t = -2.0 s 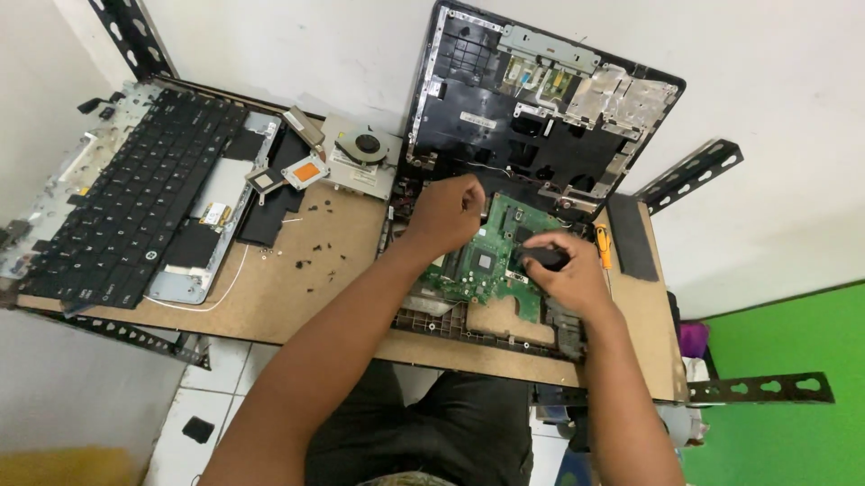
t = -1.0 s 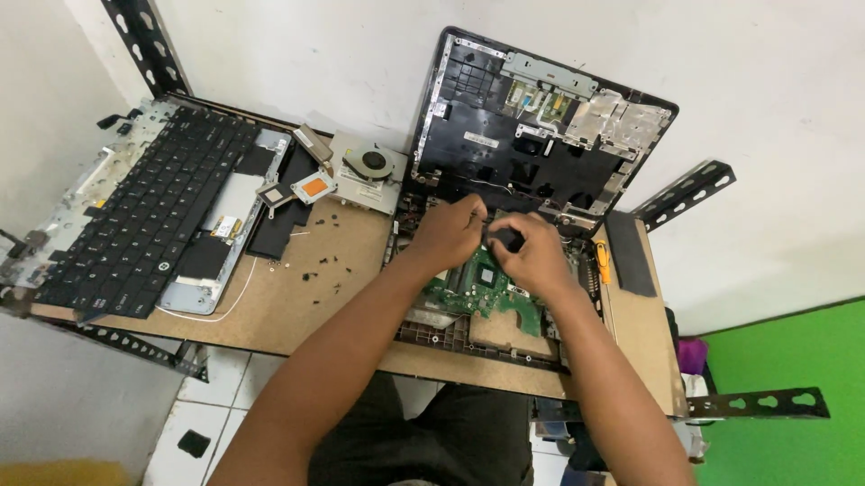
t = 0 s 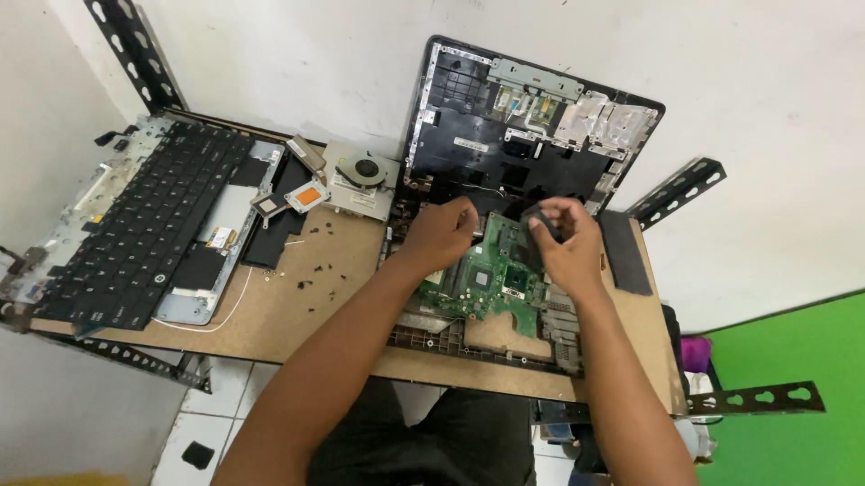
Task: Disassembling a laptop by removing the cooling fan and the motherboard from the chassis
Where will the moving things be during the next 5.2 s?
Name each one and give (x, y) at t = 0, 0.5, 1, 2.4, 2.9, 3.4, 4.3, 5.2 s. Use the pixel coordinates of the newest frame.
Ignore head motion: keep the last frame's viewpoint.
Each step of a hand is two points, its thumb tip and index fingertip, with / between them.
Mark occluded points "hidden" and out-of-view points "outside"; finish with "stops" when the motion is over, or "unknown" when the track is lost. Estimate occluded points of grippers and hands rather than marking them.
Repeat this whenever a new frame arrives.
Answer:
green laptop motherboard: (492, 273) (495, 273) (496, 273) (484, 273) (503, 253) (504, 251) (494, 273) (495, 273)
dark gray cleaning sponge: (542, 224) (549, 235) (549, 230) (511, 248) (466, 266) (448, 260) (570, 273) (519, 309)
left hand: (468, 219)/(476, 229) (481, 245)/(482, 237) (478, 249)/(481, 242) (424, 253)/(440, 230) (429, 303)/(445, 237) (427, 303)/(443, 235) (432, 306)/(452, 244) (434, 306)/(455, 247)
right hand: (534, 219)/(541, 203) (534, 235)/(537, 221) (536, 228)/(541, 214) (493, 253)/(504, 226) (456, 270)/(446, 254) (440, 265)/(434, 243) (552, 281)/(561, 254) (505, 321)/(502, 308)

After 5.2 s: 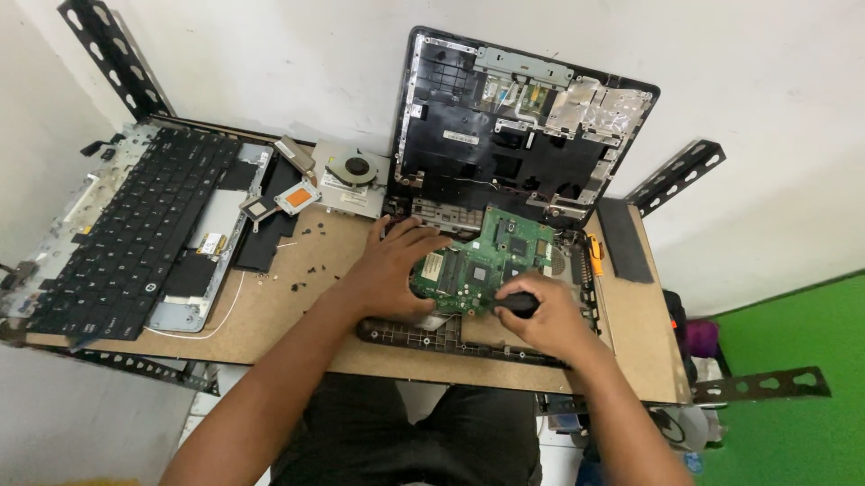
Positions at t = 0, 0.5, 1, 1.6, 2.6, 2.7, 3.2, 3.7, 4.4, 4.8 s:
green laptop motherboard: (492, 269) (499, 266) (507, 250) (503, 243) (508, 220) (503, 215) (508, 220) (505, 243) (507, 257) (508, 258)
dark gray cleaning sponge: (518, 304) (562, 239) (581, 221) (579, 259) (604, 238) (606, 228) (602, 226) (585, 253) (575, 270) (572, 252)
left hand: (431, 304)/(450, 243) (440, 298)/(470, 227) (454, 276)/(471, 213) (451, 260)/(454, 221) (429, 216)/(449, 201) (425, 211)/(442, 198) (430, 191)/(435, 187) (445, 194)/(453, 180) (452, 206)/(458, 194) (450, 207)/(455, 196)
right hand: (503, 317)/(500, 303) (546, 237)/(552, 217) (576, 224)/(566, 201) (573, 272)/(554, 238) (575, 222)/(575, 209) (575, 214)/(576, 201) (572, 225)/(578, 207) (562, 262)/(565, 231) (559, 273)/(559, 253) (552, 252)/(559, 233)

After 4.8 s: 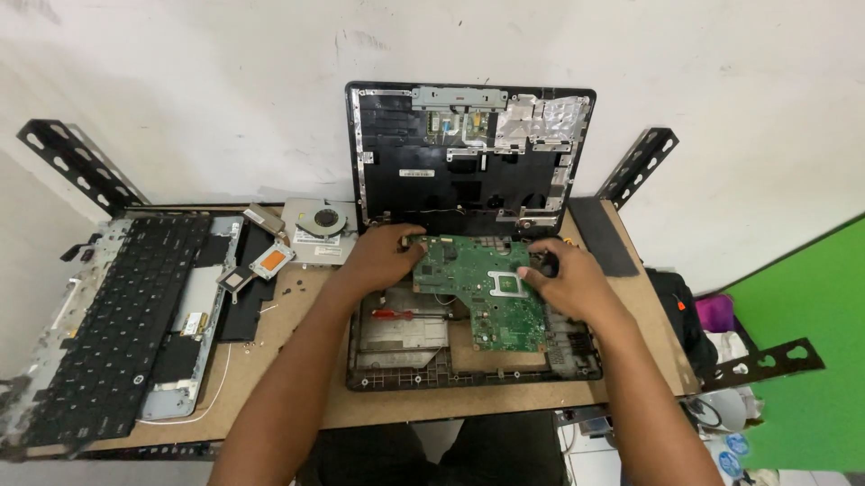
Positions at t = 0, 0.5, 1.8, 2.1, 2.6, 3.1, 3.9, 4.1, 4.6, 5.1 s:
dark gray cleaning sponge: (543, 265) (474, 258) (492, 234) (509, 224) (541, 228) (566, 229) (542, 243) stops
left hand: (419, 242)/(424, 229) (418, 243)/(418, 226) (455, 281)/(439, 233) (453, 277)/(437, 233) (444, 255)/(432, 232) stops
right hand: (522, 269)/(529, 247) (465, 258)/(456, 251) (486, 245)/(483, 220) (501, 237)/(499, 209) (536, 229)/(539, 208) (555, 221)/(569, 209) (542, 240)/(543, 220) (539, 241)/(540, 221) stops

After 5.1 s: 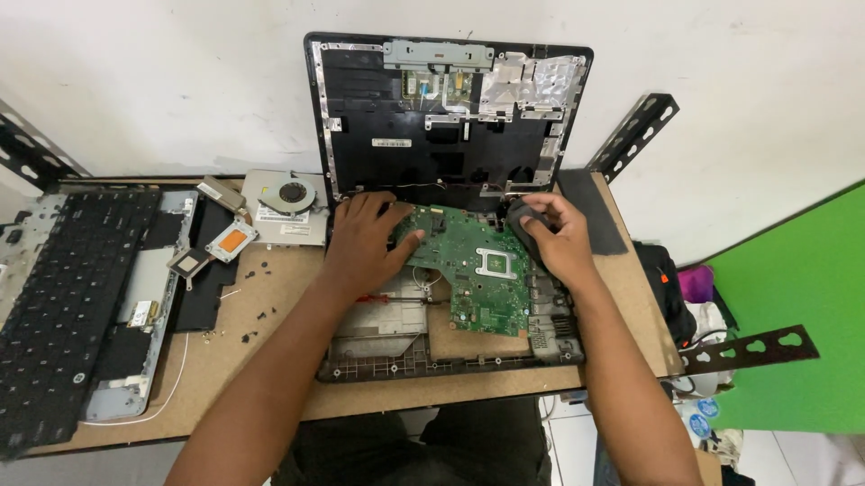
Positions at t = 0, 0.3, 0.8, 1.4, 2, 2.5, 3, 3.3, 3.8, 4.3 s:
left hand: (419, 231)/(409, 209) (420, 231)/(410, 210) (427, 239)/(414, 210) (431, 245)/(418, 212) (446, 265)/(428, 210) (448, 275)/(428, 210) (446, 274)/(426, 211) (442, 261)/(425, 211) stops
right hand: (520, 219)/(522, 197) (521, 220)/(523, 198) (519, 219)/(521, 198) (519, 220)/(520, 197) (521, 223)/(521, 201) (522, 219)/(524, 199) (526, 215)/(530, 196) (530, 213)/(535, 194) (517, 226)/(510, 210) (515, 228)/(513, 211)

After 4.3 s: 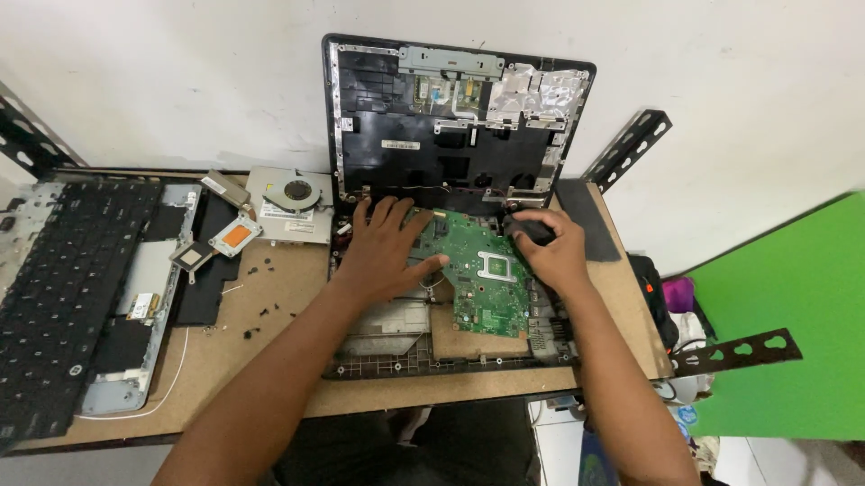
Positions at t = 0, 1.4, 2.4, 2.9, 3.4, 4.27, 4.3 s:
green laptop motherboard: (473, 262) (460, 265) (465, 264) (468, 264) (487, 263) (499, 287) (499, 287)
dark gray cleaning sponge: (531, 232) (492, 237) (514, 229) (517, 236) (505, 219) (457, 232) (456, 232)
left hand: (446, 257)/(430, 214) (441, 257)/(429, 220) (443, 256)/(431, 219) (442, 256)/(431, 221) (439, 242)/(429, 213) (460, 271)/(450, 212) (458, 269)/(450, 211)
right hand: (517, 232)/(515, 215) (481, 253)/(469, 235) (506, 231)/(498, 218) (500, 237)/(497, 222) (498, 216)/(510, 187) (448, 223)/(449, 199) (446, 223)/(445, 200)

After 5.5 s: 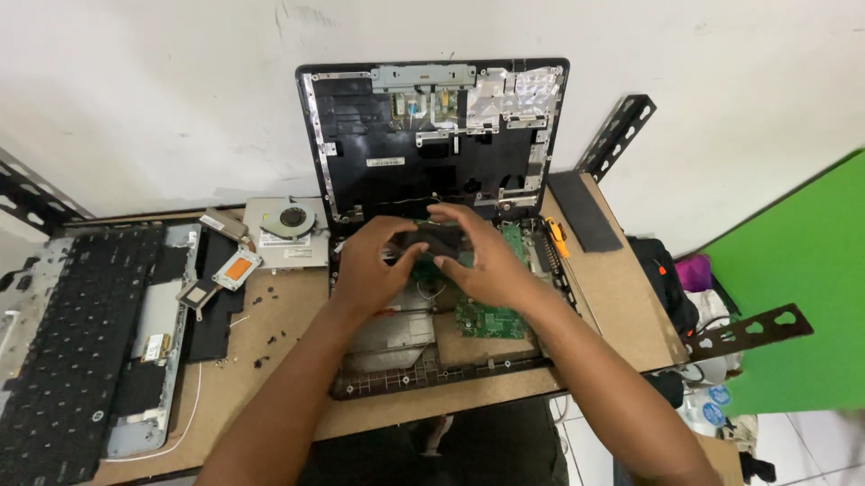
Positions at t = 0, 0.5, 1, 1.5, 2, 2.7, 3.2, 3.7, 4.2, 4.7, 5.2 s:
dark gray cleaning sponge: (431, 240) (438, 245) (446, 258) (443, 255) (440, 253) (442, 251) (443, 239) (446, 253) (506, 234) (525, 224) (520, 231)
left hand: (423, 241)/(418, 223) (432, 250)/(420, 229) (436, 269)/(436, 250) (441, 269)/(439, 238) (428, 255)/(437, 240) (431, 259)/(433, 236) (431, 253)/(422, 224) (427, 258)/(431, 238) (415, 245)/(417, 225) (411, 249)/(411, 241) (409, 247)/(414, 240)
right hand: (439, 257)/(431, 208) (451, 240)/(435, 226) (458, 245)/(440, 240) (463, 241)/(446, 233) (455, 243)/(442, 230) (441, 263)/(438, 241) (446, 244)/(444, 231) (439, 260)/(440, 244) (493, 243)/(514, 239) (509, 228)/(536, 236) (508, 232)/(529, 247)

